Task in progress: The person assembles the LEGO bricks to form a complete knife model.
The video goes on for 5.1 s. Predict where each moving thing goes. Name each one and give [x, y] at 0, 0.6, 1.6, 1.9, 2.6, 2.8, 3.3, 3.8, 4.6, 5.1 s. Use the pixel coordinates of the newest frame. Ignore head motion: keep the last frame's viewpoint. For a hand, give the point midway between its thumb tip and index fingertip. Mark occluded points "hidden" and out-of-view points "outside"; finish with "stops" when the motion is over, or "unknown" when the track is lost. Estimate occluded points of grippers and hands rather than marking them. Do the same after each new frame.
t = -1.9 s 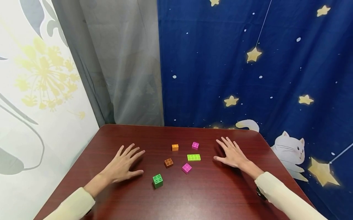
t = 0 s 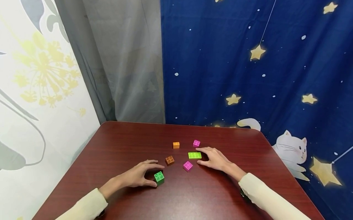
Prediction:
long lime green brick: [195, 155] [195, 155] [195, 153] [193, 153] [180, 157] [176, 158] [167, 164] [163, 168] [159, 167] [159, 168]
right hand: [194, 156] [191, 156] [191, 155] [189, 154] [175, 159] [172, 160] [162, 166] [157, 170] [154, 170] [153, 170]

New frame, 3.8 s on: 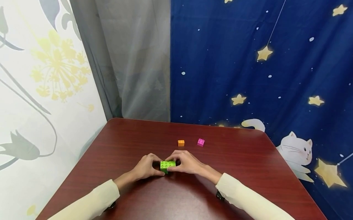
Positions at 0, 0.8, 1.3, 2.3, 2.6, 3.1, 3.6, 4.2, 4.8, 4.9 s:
right hand: [163, 167] [160, 166] [159, 167] [162, 164] [162, 163] [164, 164] [176, 160] [187, 162] stops

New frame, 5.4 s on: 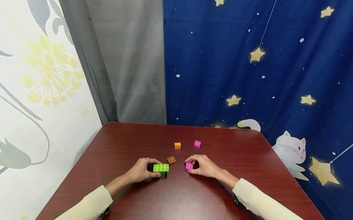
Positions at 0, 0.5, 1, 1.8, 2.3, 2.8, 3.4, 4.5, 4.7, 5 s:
pink square brick: [189, 166] [187, 161] [178, 158] [165, 161] [161, 164] stops
right hand: [184, 167] [182, 162] [173, 160] [160, 163] [155, 166] [155, 167] [154, 167] [156, 162] [157, 163] [158, 165]

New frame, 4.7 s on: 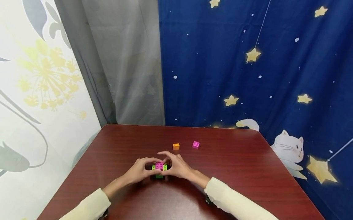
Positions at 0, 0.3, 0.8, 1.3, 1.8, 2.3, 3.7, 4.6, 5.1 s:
dark green square brick: [159, 176] [159, 176] [159, 175] [160, 175] [160, 173] [161, 170] [162, 168] stops
long lime green brick: [159, 169] [160, 169] [160, 169] [160, 168] [161, 167] [162, 164] stops
pink square brick: [159, 166] [160, 166] [159, 166] [160, 165] [160, 163] [161, 161] stops
brown square brick: [169, 161] [169, 161] [169, 161] [169, 161] [172, 158] [177, 153] [167, 151] [162, 154] [162, 155]
right hand: [155, 164] [156, 167] [164, 164] [166, 160] [167, 158] [173, 154] [162, 153] [157, 156] [157, 157]

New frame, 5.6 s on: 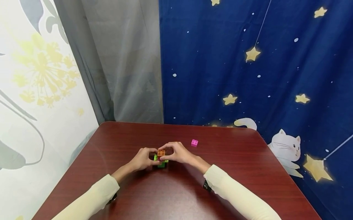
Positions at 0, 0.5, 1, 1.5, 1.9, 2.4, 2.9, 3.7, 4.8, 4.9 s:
right hand: [156, 155] [156, 156] [156, 157] [157, 153] [157, 154] [156, 155] [162, 153] [182, 145] [190, 141] [190, 142]

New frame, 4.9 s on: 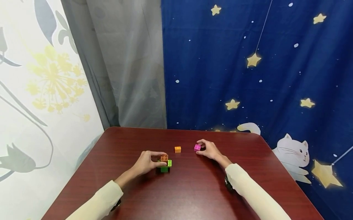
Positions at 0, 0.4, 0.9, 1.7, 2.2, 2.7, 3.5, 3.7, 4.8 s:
pink square brick: [197, 147] [198, 148] [197, 149] [192, 149] [186, 150] [179, 151] [168, 153] [165, 154] [164, 155]
right hand: [194, 148] [194, 148] [194, 149] [188, 150] [181, 152] [174, 153] [163, 155] [162, 155] [158, 157]

